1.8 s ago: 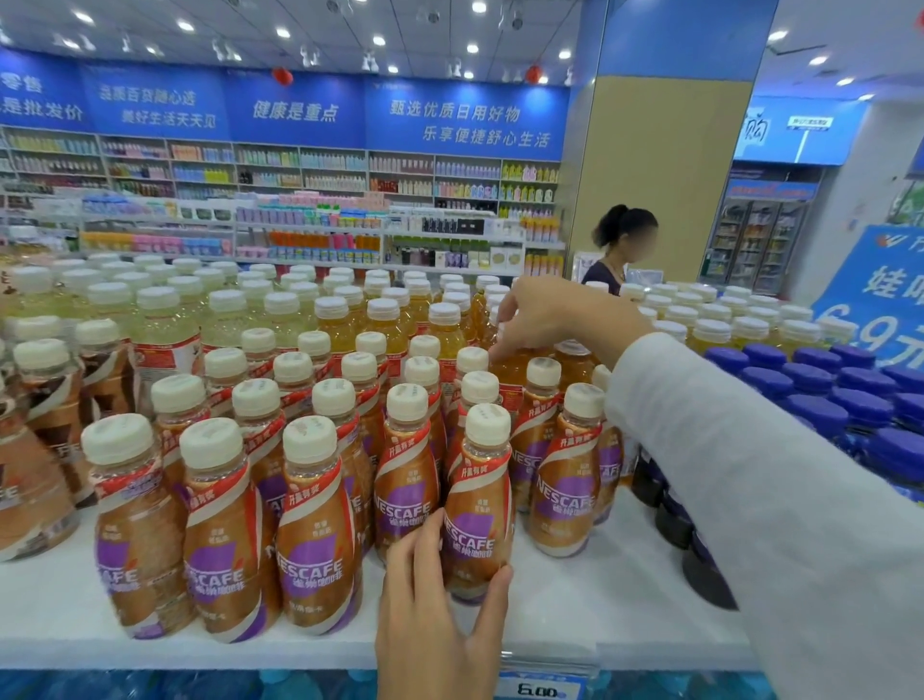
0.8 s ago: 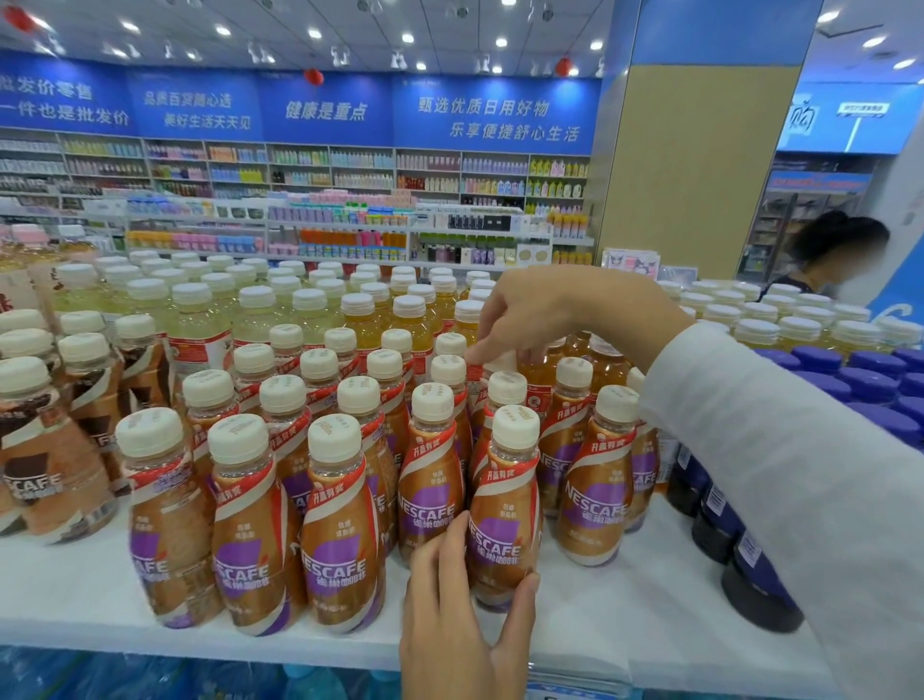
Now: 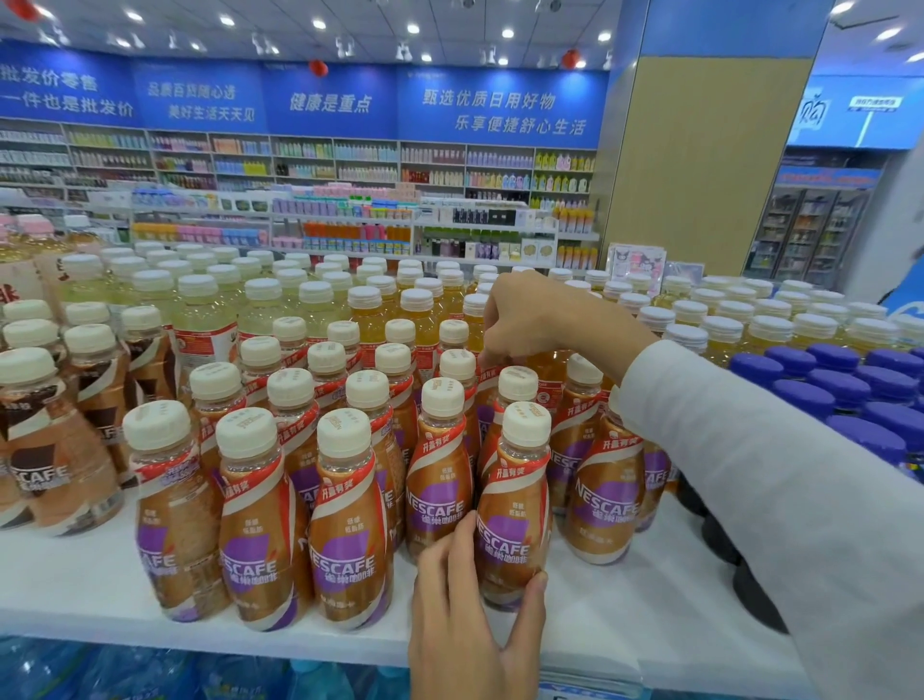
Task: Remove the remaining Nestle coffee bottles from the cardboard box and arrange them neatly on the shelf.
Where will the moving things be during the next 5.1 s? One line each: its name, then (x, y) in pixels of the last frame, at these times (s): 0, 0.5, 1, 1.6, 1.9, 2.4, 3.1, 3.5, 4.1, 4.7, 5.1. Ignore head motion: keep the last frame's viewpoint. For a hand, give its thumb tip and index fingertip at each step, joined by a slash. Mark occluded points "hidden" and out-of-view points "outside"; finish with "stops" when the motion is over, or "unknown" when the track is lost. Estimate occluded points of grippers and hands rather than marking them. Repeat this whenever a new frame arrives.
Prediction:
left hand: (548, 580)/(479, 508) (548, 558)/(481, 508) (551, 580)/(483, 508) (486, 606)/(459, 535) (223, 323)/(235, 284) (298, 326)/(310, 310) (286, 330)/(301, 317) (289, 330)/(301, 312) (303, 334)/(317, 315) (303, 337)/(315, 319) (298, 345)/(314, 318)
right hand: (482, 351)/(494, 353) (475, 355)/(484, 345) (556, 405)/(543, 384) (483, 559)/(514, 485) (488, 388)/(507, 340) (370, 309)/(367, 296) (313, 339)/(322, 326) (316, 330)/(328, 311) (361, 334)/(381, 329) (361, 341)/(384, 337) (430, 339)/(430, 317)

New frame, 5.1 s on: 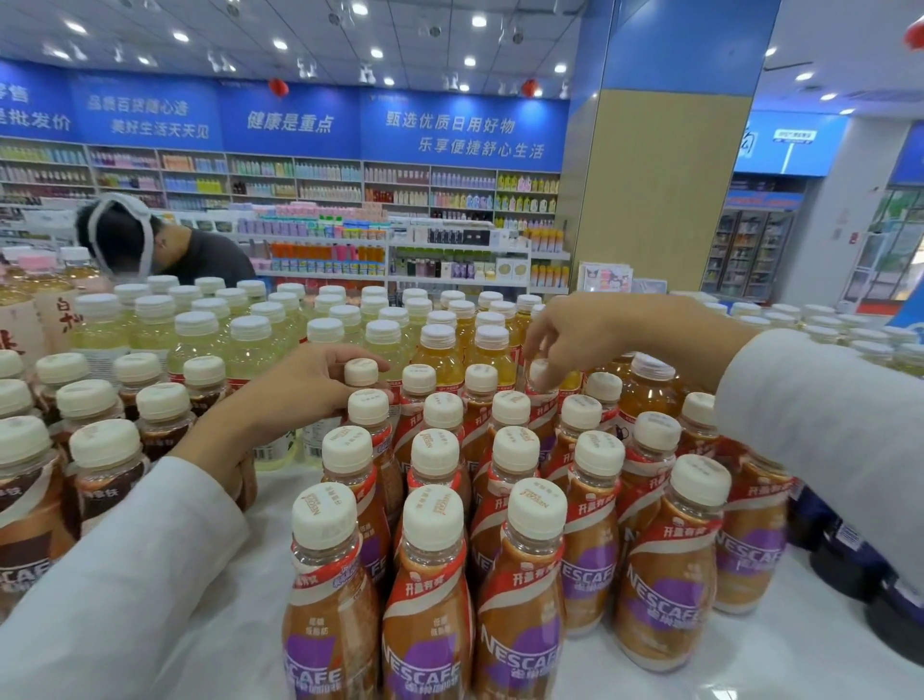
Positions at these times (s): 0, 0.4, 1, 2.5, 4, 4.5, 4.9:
left hand: (388, 394)/(395, 362) (379, 402)/(392, 373) (377, 404)/(388, 376) (362, 401)/(372, 376) (350, 432)/(355, 395) (504, 380)/(495, 356) (527, 422)/(506, 408)
right hand: (530, 382)/(516, 357) (524, 389)/(514, 366) (594, 399)/(576, 373) (452, 397)/(445, 386) (419, 397)/(419, 375) (576, 413)/(574, 397) (568, 418)/(567, 403)

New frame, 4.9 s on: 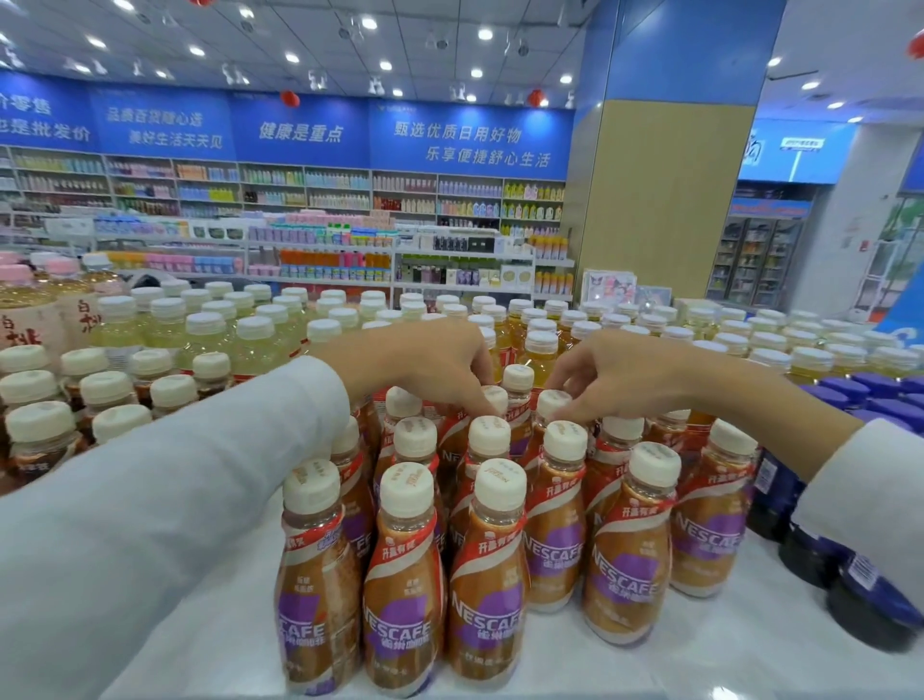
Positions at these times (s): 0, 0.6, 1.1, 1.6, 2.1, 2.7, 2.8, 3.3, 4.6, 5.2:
brown and purple Nescafe bottle: (611, 469) (611, 469) (611, 469) (614, 471) (606, 460) (606, 459) (611, 461) (616, 501) stops
brown and purple Nescafe bottle: (484, 430) (460, 435) (461, 436) (463, 436) (462, 437) (462, 437) (462, 437) (462, 437) hidden hidden
left hand: (503, 413)/(486, 402) (477, 415)/(472, 398) (478, 418)/(473, 398) (479, 398)/(476, 382) (468, 399)/(470, 387) (456, 404)/(465, 394) (456, 404)/(464, 395) (369, 381)/(372, 372) (320, 441)/(321, 402) (300, 466)/(299, 406)
right hand: (540, 411)/(543, 397) (523, 410)/(529, 400) (519, 413)/(521, 400) (616, 402)/(603, 395) (594, 418)/(593, 405) (575, 413)/(580, 403) (573, 414)/(585, 405) (546, 377)/(550, 365) (357, 454)/(362, 419) (463, 444)/(457, 417)

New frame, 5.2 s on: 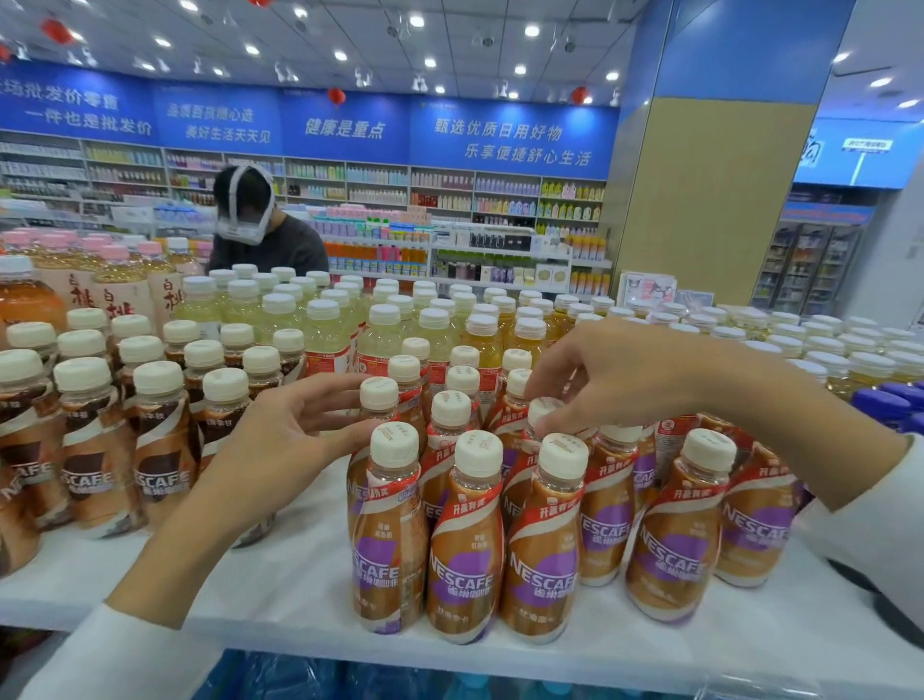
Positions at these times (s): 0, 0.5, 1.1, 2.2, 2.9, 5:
brown and purple Nescafe bottle: (606, 508) (606, 508) (606, 508) (591, 495) stops
brown and purple Nescafe bottle: (679, 533) (679, 533) (679, 533) (679, 533) (678, 532) (632, 490)
left hand: (379, 429)/(378, 377) (376, 454)/(376, 406) (372, 471)/(370, 424) (384, 477)/(381, 432) (382, 484)/(378, 441) (369, 494)/(384, 455)
right hand: (527, 419)/(518, 396) (511, 419)/(506, 397) (580, 424)/(575, 394) (581, 438)/(570, 402) (693, 486)/(670, 443) (662, 438)/(627, 437)

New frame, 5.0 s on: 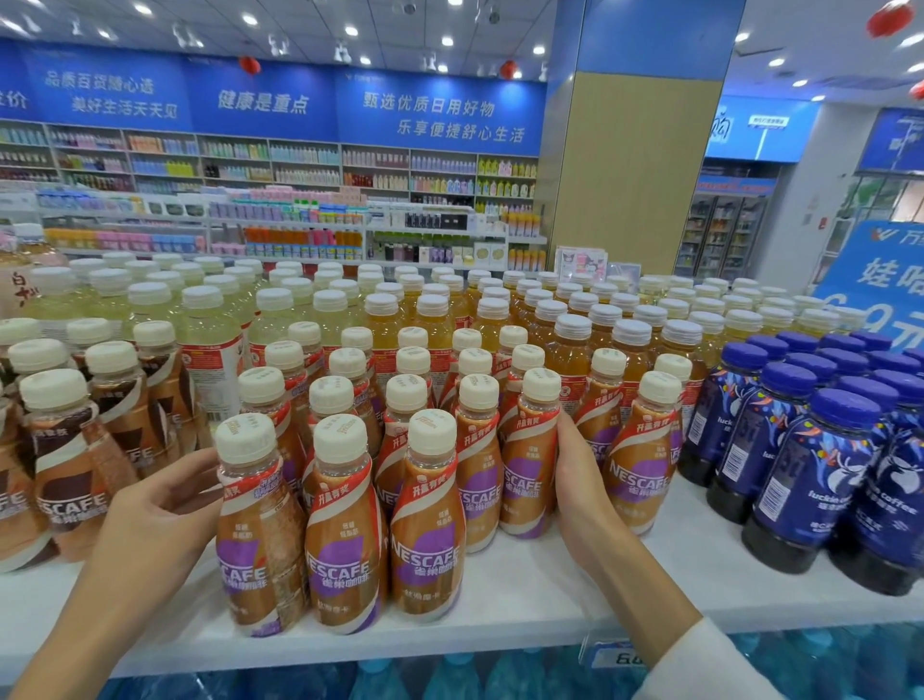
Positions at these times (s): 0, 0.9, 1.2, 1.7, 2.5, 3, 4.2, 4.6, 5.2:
brown and purple Nescafe bottle: (260, 534) (256, 529) (235, 517) stops
brown and purple Nescafe bottle: (345, 534) (345, 534) (345, 534) (342, 529) (314, 525) stops
brown and purple Nescafe bottle: (427, 524) (430, 519) (431, 516) (428, 519) (400, 519) stops
brown and purple Nescafe bottle: (640, 458) (640, 458) (640, 458) (640, 458) (640, 458) (640, 458) (588, 522) (493, 511) (480, 509)
brown and purple Nescafe bottle: (596, 414) (596, 414) (596, 414) (596, 414) (596, 414) (596, 414) (596, 414) (596, 425) (619, 460)
left hand: (249, 492)/(253, 449) (281, 597)/(237, 517) (267, 565)/(217, 500) (389, 584)/(304, 508) (357, 603)/(267, 538) (384, 603)/(310, 552) (635, 532)/(552, 472) (530, 546)/(455, 493) (513, 587)/(454, 513)
right hand: (554, 404)/(522, 406) (386, 590)/(451, 511) (394, 584)/(452, 512) (384, 596)/(442, 519) (360, 610)/(420, 526) (383, 614)/(423, 529) (651, 464)/(655, 430) (592, 372)/(609, 373) (622, 401)/(627, 404)

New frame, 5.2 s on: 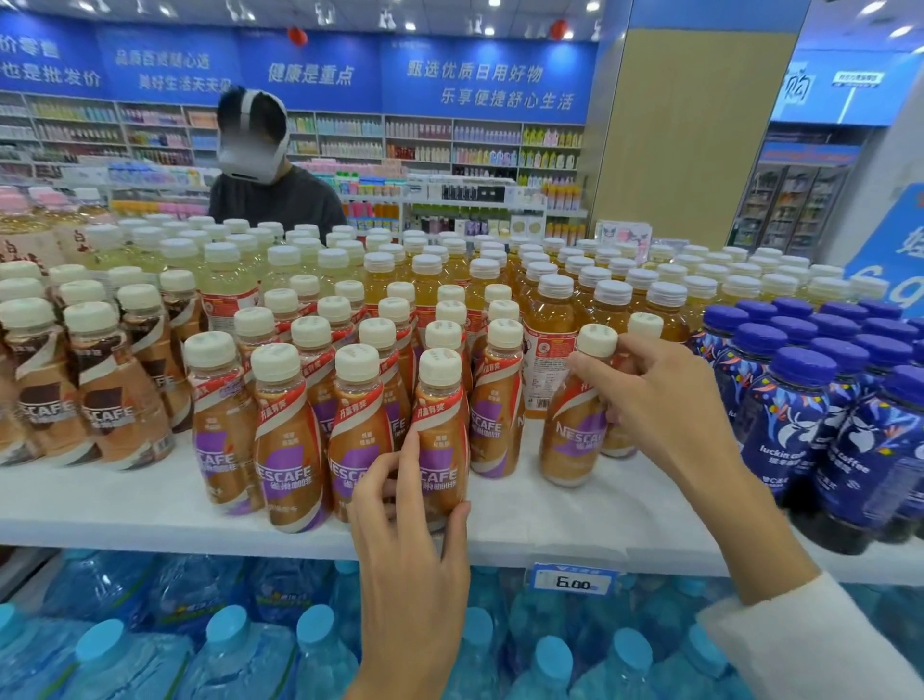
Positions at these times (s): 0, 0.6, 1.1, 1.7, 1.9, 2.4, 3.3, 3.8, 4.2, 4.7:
brown and purple Nescafe bottle: (577, 408) (501, 438) stops
brown and purple Nescafe bottle: (630, 387) (630, 387) (630, 387) (630, 387) (630, 387) (630, 387) (569, 418) (558, 422) (573, 435) (569, 435)
left hand: (463, 510)/(408, 438) (459, 526)/(408, 459) (453, 519)/(402, 461) (460, 521)/(407, 466) stops
right hand: (576, 350)/(584, 355) (497, 382)/(498, 366) (474, 495)/(507, 435) (470, 493)/(515, 446) (473, 493)/(516, 444) (513, 472)/(537, 432) (542, 478)/(565, 421) (531, 493)/(552, 424) (538, 499)/(572, 445) (539, 504)/(566, 442)

